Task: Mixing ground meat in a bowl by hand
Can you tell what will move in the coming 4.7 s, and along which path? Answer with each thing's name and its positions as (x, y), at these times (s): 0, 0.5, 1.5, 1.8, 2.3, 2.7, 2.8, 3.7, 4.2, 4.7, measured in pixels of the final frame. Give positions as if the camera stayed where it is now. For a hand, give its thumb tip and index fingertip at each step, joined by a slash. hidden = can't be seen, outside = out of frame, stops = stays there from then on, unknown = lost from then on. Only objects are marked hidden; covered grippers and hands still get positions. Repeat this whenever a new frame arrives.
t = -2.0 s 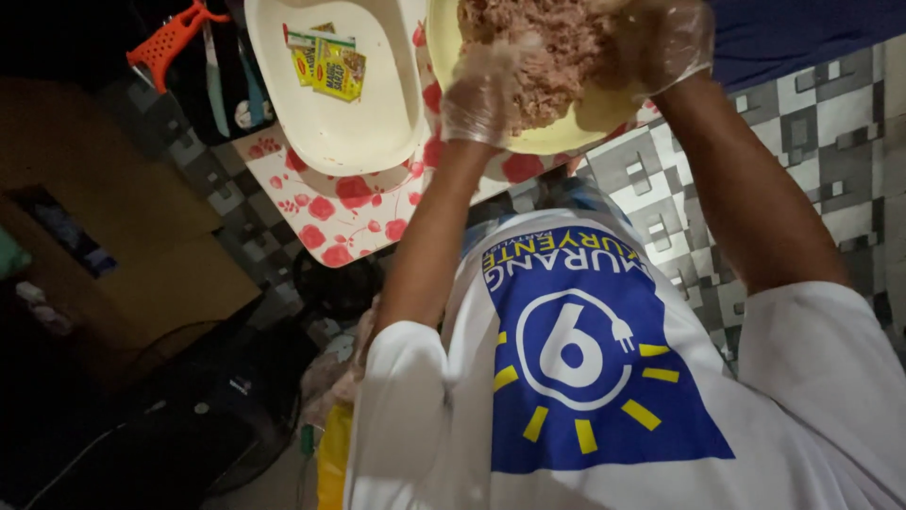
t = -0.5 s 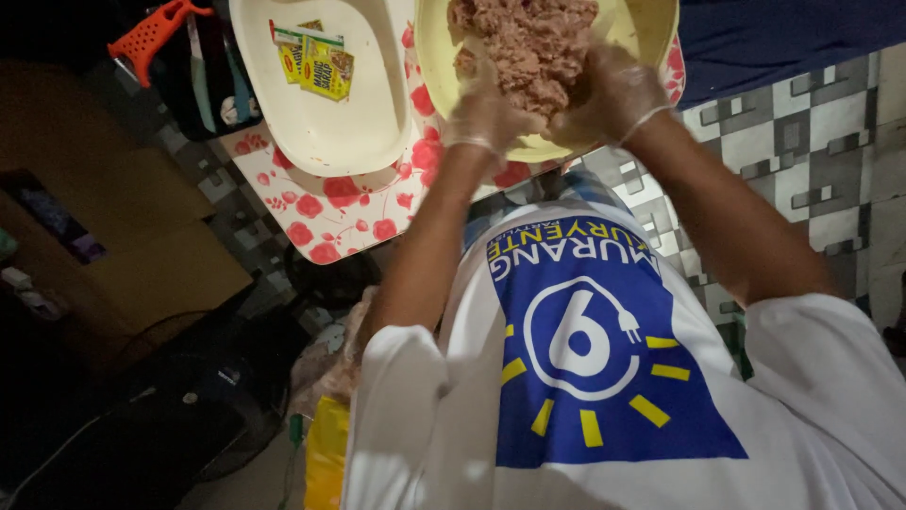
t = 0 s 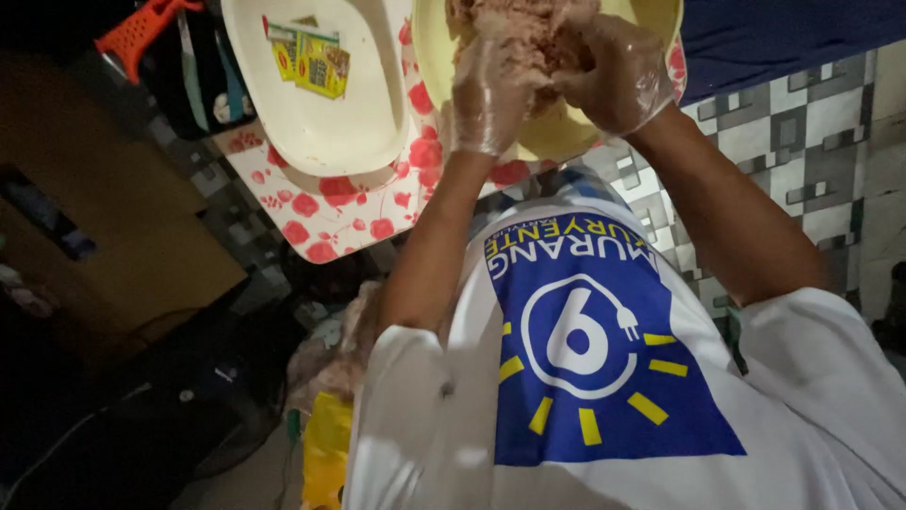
pink ground meat: (527, 40) (533, 46) (521, 31) (519, 43) (520, 12) (530, 44) (530, 40) (528, 44) (519, 26) (533, 35)
left hand: (527, 68)/(506, 37) (529, 91)/(489, 23) (508, 54)/(517, 29) (514, 64)/(460, 6) (532, 55)/(524, 6) (537, 78)/(518, 37) (490, 44)/(496, 68) (519, 75)/(485, 51) (527, 59)/(501, 16) (546, 100)/(505, 51)
right hand: (552, 79)/(559, 57) (565, 108)/(582, 30) (536, 74)/(565, 60) (544, 64)/(558, 14) (540, 37)/(541, 15) (569, 74)/(576, 62) (552, 80)/(563, 55) (549, 92)/(576, 59) (536, 14)/(555, 16) (544, 104)/(558, 51)

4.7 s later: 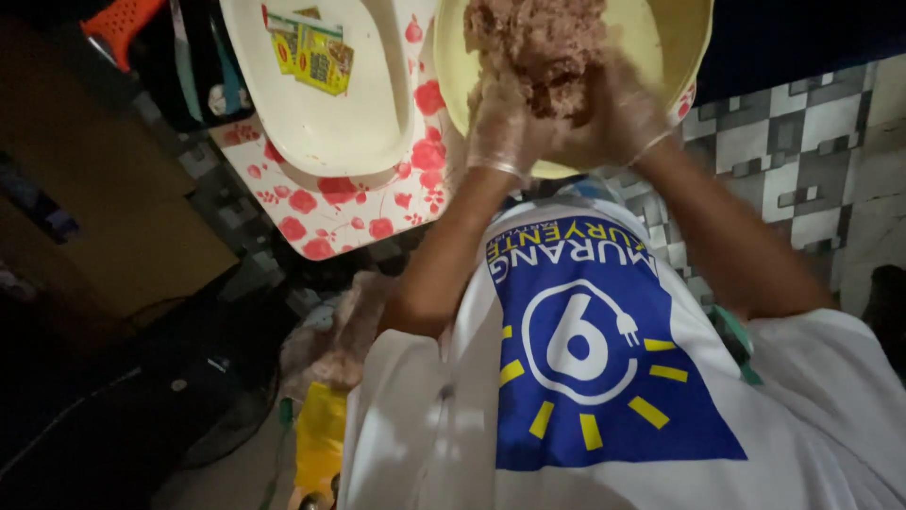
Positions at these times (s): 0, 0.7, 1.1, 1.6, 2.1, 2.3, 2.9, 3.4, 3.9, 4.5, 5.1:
pink ground meat: (545, 50) (547, 42) (545, 55) (553, 51) (556, 30) (558, 55) (552, 42) (560, 63) (561, 74) (560, 60) (550, 74)
left hand: (554, 115)/(516, 65) (529, 71)/(537, 11) (492, 100)/(528, 53) (539, 64)/(528, 52) (553, 81)/(565, 65) (486, 41)/(497, 53) (543, 77)/(536, 57) (520, 58)/(526, 22) (555, 39)/outside (549, 69)/(535, 13) (540, 34)/(537, 5)
right hand: (553, 121)/(571, 68) (549, 66)/(538, 31) (571, 81)/(578, 75) (571, 60)/(578, 48) (586, 62)/(600, 4) (563, 70)/outside (574, 66)/(603, 64) (570, 52)/(587, 52) (572, 43)/(575, 9) (580, 69)/(577, 35) (547, 30)/(554, 17)

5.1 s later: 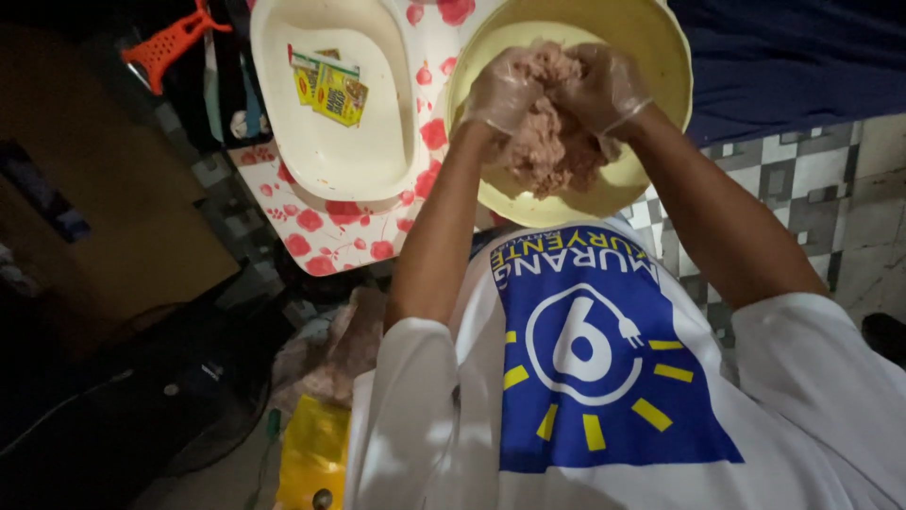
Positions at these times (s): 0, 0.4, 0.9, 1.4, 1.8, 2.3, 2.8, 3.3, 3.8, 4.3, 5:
pink ground meat: (546, 119) (552, 105) (546, 106) (547, 102) (546, 103) (539, 79) (544, 71) (551, 78) (544, 75) (546, 62) (550, 71)
left hand: (539, 83)/(537, 57) (519, 89)/(535, 63) (522, 84)/(507, 54) (527, 73)/(509, 30) (508, 71)/(516, 45) (541, 114)/(498, 52) (542, 117)/(518, 70) (541, 112)/(548, 102) (528, 128)/(484, 83) (535, 114)/(519, 83) (557, 99)/(536, 52)
right hand: (545, 82)/(552, 71) (572, 97)/(571, 95) (567, 86)/(585, 86) (547, 102)/(563, 67) (551, 80)/(545, 69) (544, 131)/(547, 63) (562, 105)/(576, 82) (578, 121)/(574, 111) (585, 135)/(607, 86) (537, 128)/(572, 122) (560, 92)/(572, 65)

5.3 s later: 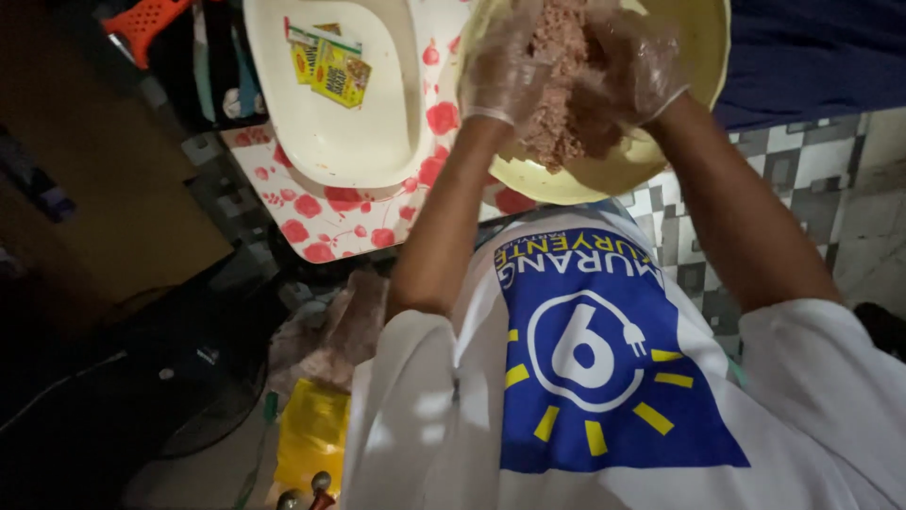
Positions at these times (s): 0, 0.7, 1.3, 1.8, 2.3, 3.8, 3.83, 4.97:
pink ground meat: (561, 82) (571, 73) (567, 78) (567, 80) (573, 68) (555, 104) (555, 104) (571, 104)
left hand: (513, 51)/(518, 7) (539, 113)/(535, 109) (541, 83)/(533, 35) (529, 105)/(520, 82) (553, 104)/(541, 78) (541, 49)/(541, 47) (541, 61)/(542, 46) (529, 142)/(527, 91)
right hand: (571, 71)/(590, 56) (583, 110)/(601, 115) (587, 81)/(607, 66) (579, 126)/(622, 65) (579, 110)/(598, 115) (565, 74)/(588, 65) (563, 78)/(590, 70) (582, 130)/(601, 103)

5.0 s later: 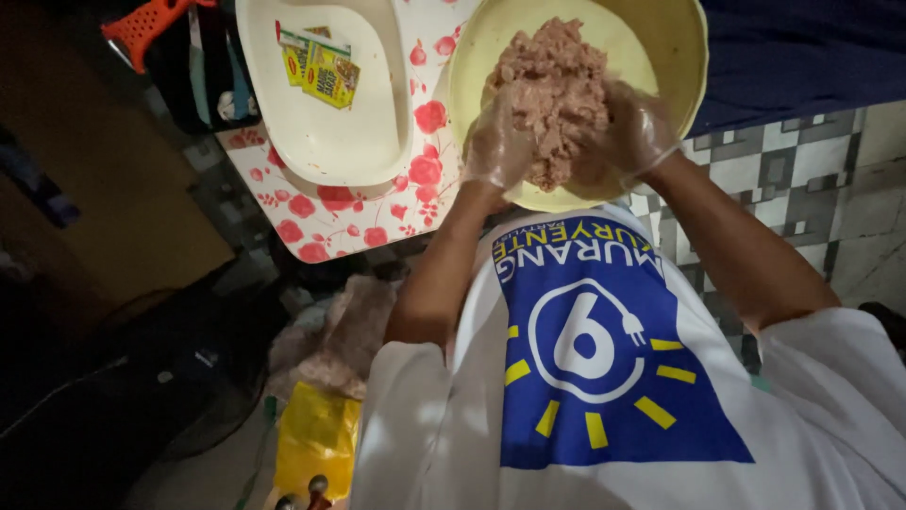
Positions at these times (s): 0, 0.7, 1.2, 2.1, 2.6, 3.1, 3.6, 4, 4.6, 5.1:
pink ground meat: (552, 96) (548, 84) (558, 78) (548, 88) (554, 80) (538, 91) (549, 94) (547, 92) (556, 98) (553, 88)
left hand: (513, 135)/(510, 85) (525, 78)/(508, 43) (534, 61)/(562, 21) (553, 56)/(528, 19) (542, 75)/(534, 20) (491, 105)/(493, 81) (525, 67)/(532, 41) (536, 123)/(516, 60) (535, 80)/(538, 37) (517, 84)/(533, 46)
right hand: (563, 121)/(581, 94) (557, 92)/(573, 67) (582, 94)/(579, 68) (536, 78)/(562, 53) (558, 89)/(560, 36) (557, 48)/(549, 42) (573, 110)/(572, 85) (540, 85)/(533, 76) (572, 84)/(573, 42) (565, 84)/(564, 79)

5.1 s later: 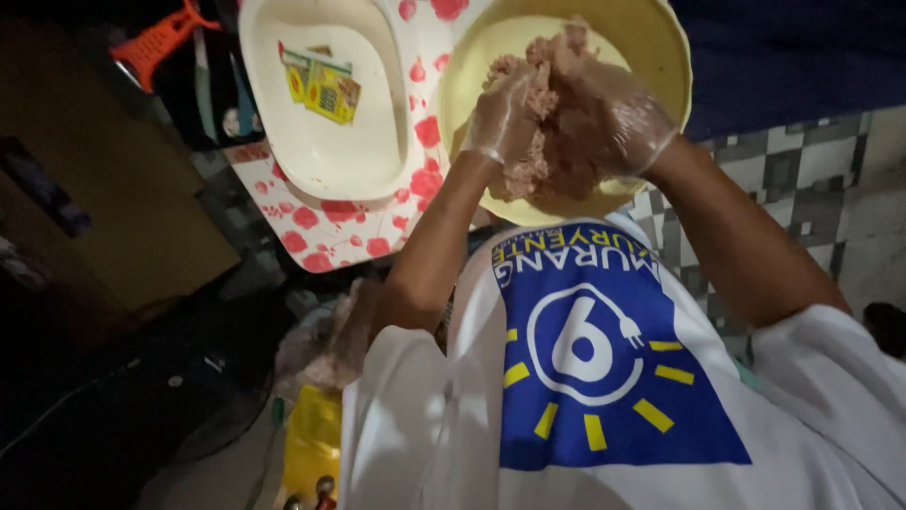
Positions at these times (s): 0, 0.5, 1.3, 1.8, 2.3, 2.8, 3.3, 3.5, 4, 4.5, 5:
pink ground meat: (549, 111) (544, 109) (540, 100) (537, 96) (541, 113) (536, 108) (541, 112) (540, 122) (536, 98) stops
left hand: (514, 104)/(530, 68) (529, 98)/(518, 51) (537, 99)/(544, 79) (494, 100)/(494, 72) (515, 85)/(527, 53) (502, 94)/(515, 64) (546, 100)/(527, 27) (506, 98)/(531, 70) (495, 98)/(509, 81) (509, 110)/(503, 66) (512, 103)/(493, 76)
right hand: (559, 110)/(559, 105) (565, 127)/(574, 113) (556, 113)/(549, 80) (609, 89)/(597, 75) (559, 75)/(559, 80) (555, 77)/(543, 67) (539, 77)/(524, 46) (557, 106)/(567, 87) (547, 101)/(535, 101) (564, 94)/(580, 35) (565, 85)/(564, 73)

